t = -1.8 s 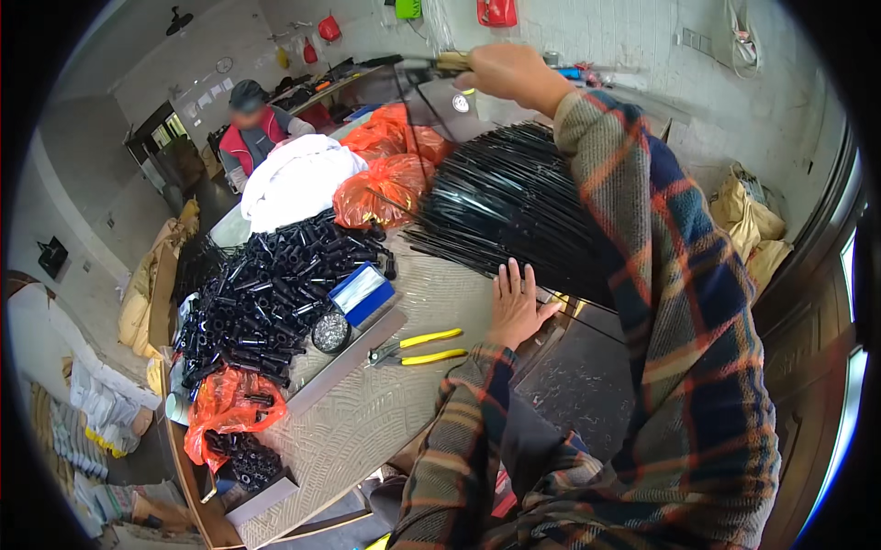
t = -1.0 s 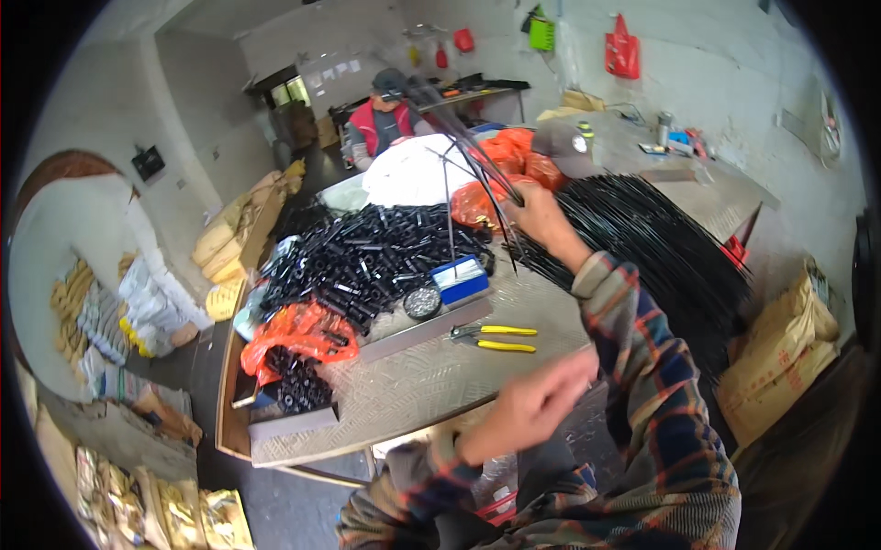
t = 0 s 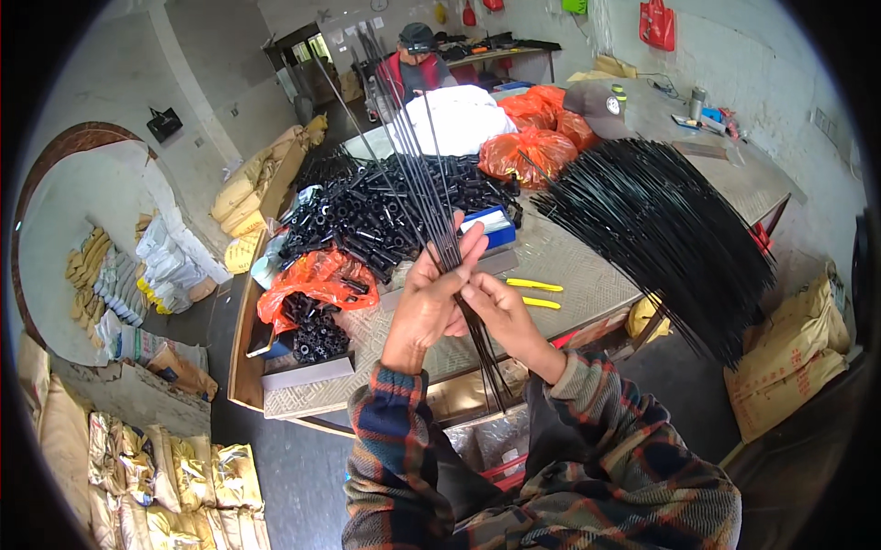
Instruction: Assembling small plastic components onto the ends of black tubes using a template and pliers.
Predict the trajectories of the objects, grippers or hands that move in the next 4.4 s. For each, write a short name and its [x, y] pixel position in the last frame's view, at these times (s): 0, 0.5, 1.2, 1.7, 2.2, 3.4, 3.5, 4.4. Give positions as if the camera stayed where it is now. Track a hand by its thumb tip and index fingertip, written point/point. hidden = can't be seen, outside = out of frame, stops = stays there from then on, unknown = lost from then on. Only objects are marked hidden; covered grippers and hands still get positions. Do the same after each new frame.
bundle of black umbrella ribs: [447, 254] [439, 267] [447, 261] [460, 268] [448, 290] [447, 352] [452, 347] [442, 354]
left hand: [468, 269]/[458, 217] [453, 264]/[454, 231] [449, 258]/[463, 237] [427, 295]/[412, 277] [449, 343]/[453, 343] [444, 371]/[457, 337] [448, 368]/[462, 333] [439, 367]/[451, 332]
right hand: [468, 286]/[458, 291] [464, 289]/[469, 293] [466, 282]/[478, 297] [476, 310]/[466, 308] [490, 337]/[470, 345] [484, 249]/[490, 258] [496, 222]/[498, 222] [459, 263]/[455, 266]

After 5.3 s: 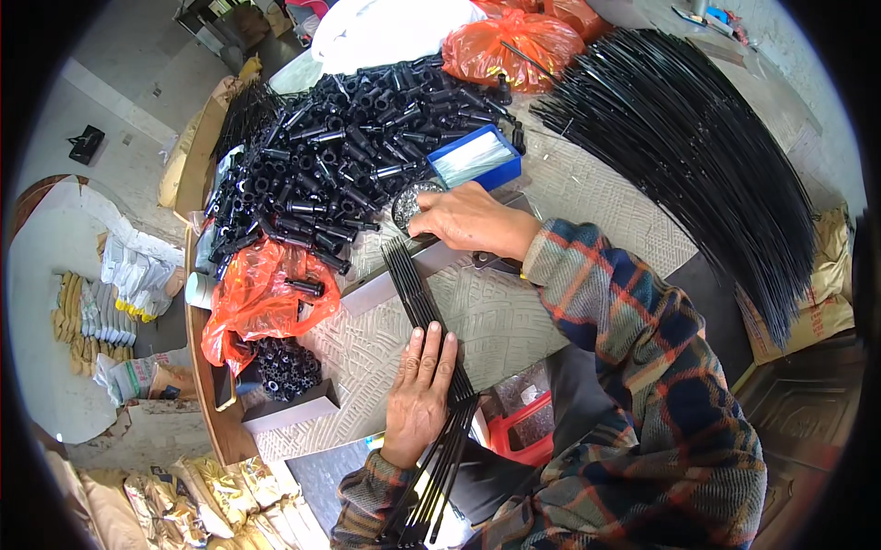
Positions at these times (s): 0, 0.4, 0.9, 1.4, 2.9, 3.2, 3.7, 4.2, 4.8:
bundle of black umbrella ribs: [443, 368] [459, 363] [459, 357] [463, 357] [465, 372] stops
thin silver wire: [405, 239] [412, 233] [420, 229] [426, 221] [422, 245] [420, 247] [426, 244] [424, 243] [410, 250]
left hand: [440, 384]/[449, 337] [454, 378]/[462, 324] [462, 381]/[464, 326] [478, 381]/[470, 326] [502, 415]/[468, 349] [501, 416]/[462, 351] unknown
right hand: [430, 228]/[425, 233] [441, 220]/[433, 222] [448, 215]/[443, 207] [442, 199]/[443, 195] [455, 229]/[450, 233] [454, 227]/[447, 232] [459, 226]/[454, 228] [454, 226]/[450, 229] [436, 232]/[434, 231]

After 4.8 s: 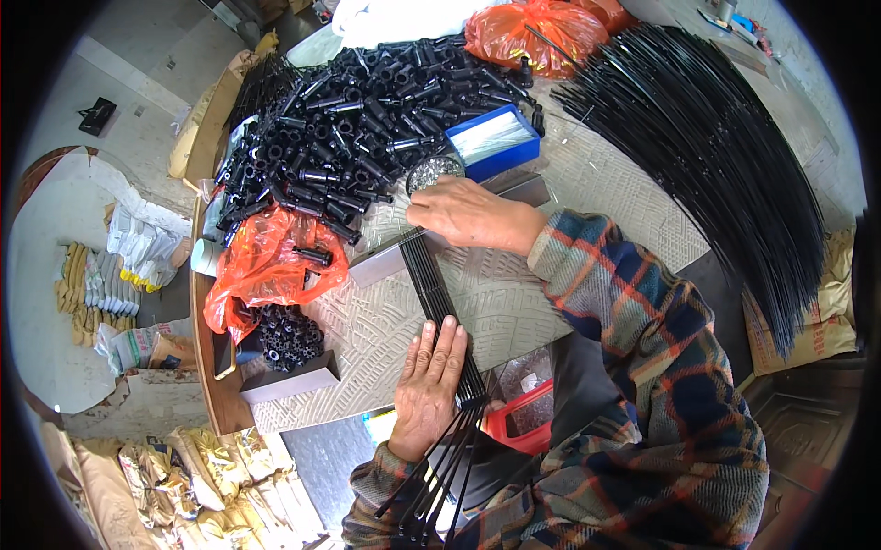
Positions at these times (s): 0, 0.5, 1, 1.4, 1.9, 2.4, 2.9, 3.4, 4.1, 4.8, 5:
bundle of black umbrella ribs: [456, 355] [460, 353] [456, 356] [456, 356] [460, 332] [456, 315] [443, 432] [438, 428] [446, 433] [442, 434] [447, 428]
thin silver wire: hidden hidden hidden hidden hidden [508, 112] [460, 435] [463, 424] [474, 457] [458, 466] [448, 459]
left hand: [486, 400]/[455, 334] [482, 383]/[465, 328] [482, 386]/[461, 331] [494, 393]/[472, 335] [479, 362]/[472, 317] [507, 382]/[479, 312] [465, 431]/[466, 392] [467, 430]/[471, 392] [496, 447]/[487, 410] [494, 456]/[482, 412] [495, 455]/[482, 408]
right hand: [428, 219]/[425, 218] [428, 221]/[414, 214] [441, 215]/[442, 216] [421, 220]/[421, 215] [496, 128]/[499, 128] [521, 135]/[517, 140] [548, 412]/[496, 435] [550, 394]/[491, 431] [529, 434]/[501, 451] [533, 435]/[477, 471] [504, 468]/[456, 475]

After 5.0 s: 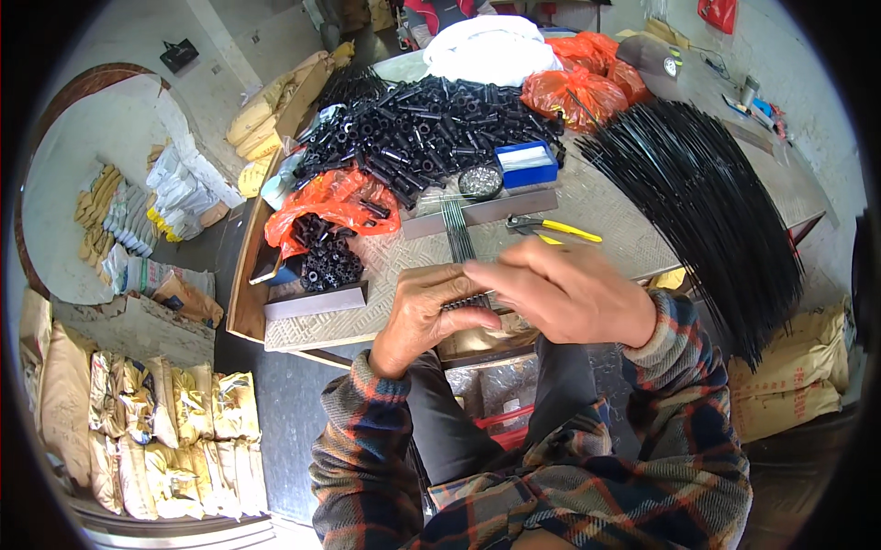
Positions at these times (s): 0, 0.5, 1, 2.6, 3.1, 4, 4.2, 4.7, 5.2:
bundle of black umbrella ribs: [465, 291] [488, 328] [503, 359] [477, 401] stops
thin silver wire: [465, 300] hidden hidden [444, 364] [462, 354] [463, 355] [457, 356] [462, 352] [458, 346]
red plastic bag: [332, 202] [332, 202] [332, 202] [332, 202] [332, 202] [328, 193] [330, 184] stops
black plastic runner tube: [374, 209] [374, 209] [374, 209] [374, 209] [374, 209] [384, 180] [386, 154] [417, 202] [465, 277]
left hand: [494, 328]/[493, 279] [488, 328]/[503, 281] [439, 348]/[403, 324] [477, 369]/[490, 373] [472, 362]/[485, 364] [471, 366]/[486, 367] [467, 366]/[481, 368] [469, 364]/[482, 367] [445, 359]/[467, 355]
right hand: [505, 304]/[480, 267] [535, 388]/[540, 371] [668, 433]/[658, 400] [409, 245]/[400, 248] [375, 206]/[385, 201] [378, 190]/[379, 189] [384, 163]/[384, 161] [373, 227]/[385, 218] [443, 299]/[443, 290]

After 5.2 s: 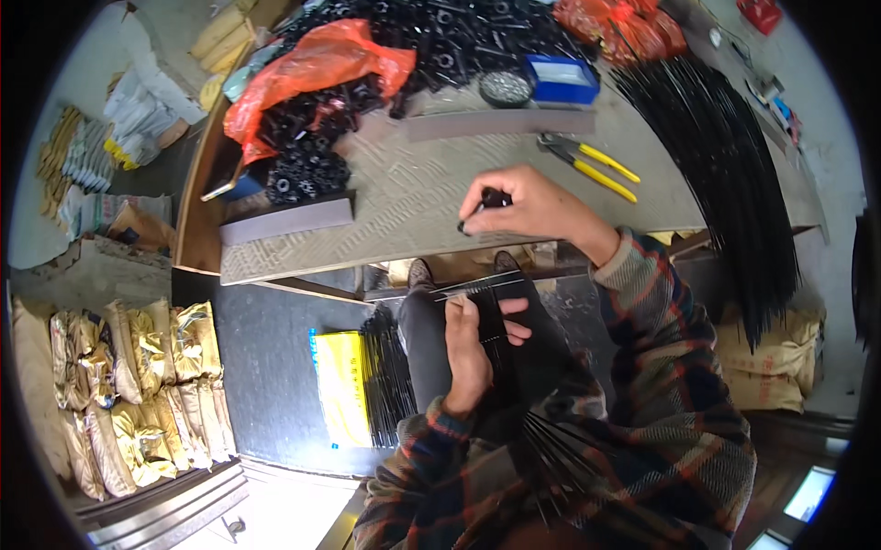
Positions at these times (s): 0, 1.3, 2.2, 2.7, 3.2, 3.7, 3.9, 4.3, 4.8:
bundle of black umbrella ribs: [498, 351] [538, 388] [528, 378] [531, 376] [515, 373] [519, 374] [518, 380] [515, 391] [513, 400]
thin silver wire: hidden [538, 368] [528, 363] [530, 360] [511, 359] [512, 359] hidden hidden hidden
thin silver wire: [478, 285] [533, 330] [517, 325] [519, 322] [504, 314] [497, 315] [506, 315] [499, 326] [486, 337]
black plastic runner tube: [496, 199] [511, 269] [494, 278] [495, 280] [546, 275] [560, 309] [531, 328] [533, 338] [515, 352]
small black plastic notched cap: [465, 225] [499, 309] [491, 316] [490, 325] [470, 313] [471, 313] [471, 316] [464, 329] [454, 335]
left hand: [463, 300]/[485, 296] [516, 352]/[494, 318] [509, 346]/[486, 318] [510, 343]/[490, 320] [493, 339]/[472, 315] [494, 339]/[468, 316] [490, 343]/[467, 323] [475, 353]/[454, 335] [460, 357]/[458, 339]
right hand: [470, 224]/[468, 213] [485, 304]/[488, 287] [467, 310]/[484, 290] [469, 318]/[489, 296] [543, 255]/[504, 265] [528, 304]/[512, 295] [498, 342]/[497, 315] [493, 356]/[492, 345] [479, 364]/[483, 335]

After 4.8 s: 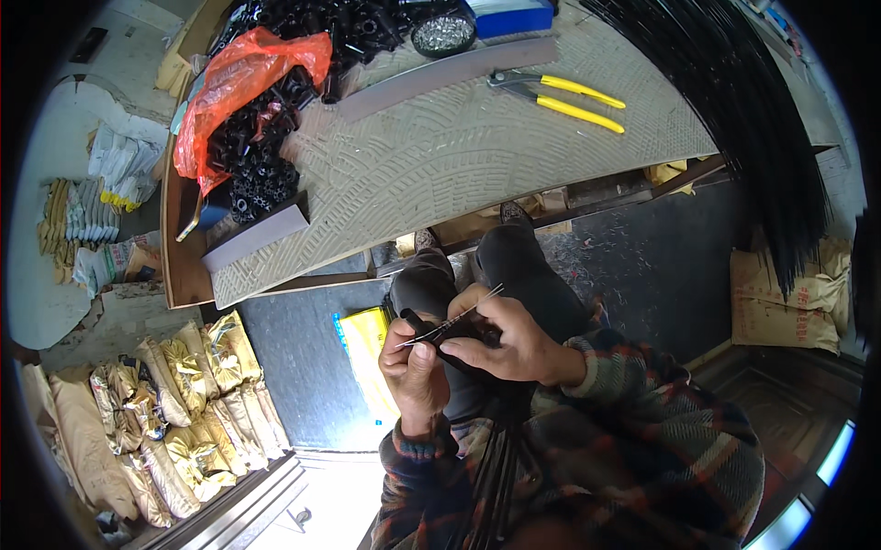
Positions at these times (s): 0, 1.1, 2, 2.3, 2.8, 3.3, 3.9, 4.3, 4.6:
thin silver wire: [454, 319] [439, 333] [435, 326] [427, 323] [445, 325] [457, 313] [441, 317] stops
black plastic runner tube: [489, 331] [477, 347] [478, 332] [475, 325] [410, 284] [408, 286] [401, 288] [399, 288] [399, 297]
small black plastic notched cap: [416, 323] [406, 339] [407, 337] [409, 328] [436, 314] hidden hidden hidden hidden
left hand: [422, 348]/[425, 325] [415, 365]/[409, 345] [407, 358]/[411, 333] [408, 357]/[422, 326] [451, 329]/[443, 308] [444, 333]/[438, 305] [441, 330]/[429, 294] stops
right hand: [451, 349]/[451, 316] [436, 364]/[443, 345] [436, 363]/[453, 347] [434, 356]/[436, 338] [375, 306]/[391, 298] [408, 308]/[376, 266] [394, 307]/[365, 261] [392, 303]/[366, 261] [391, 316]/[368, 272]

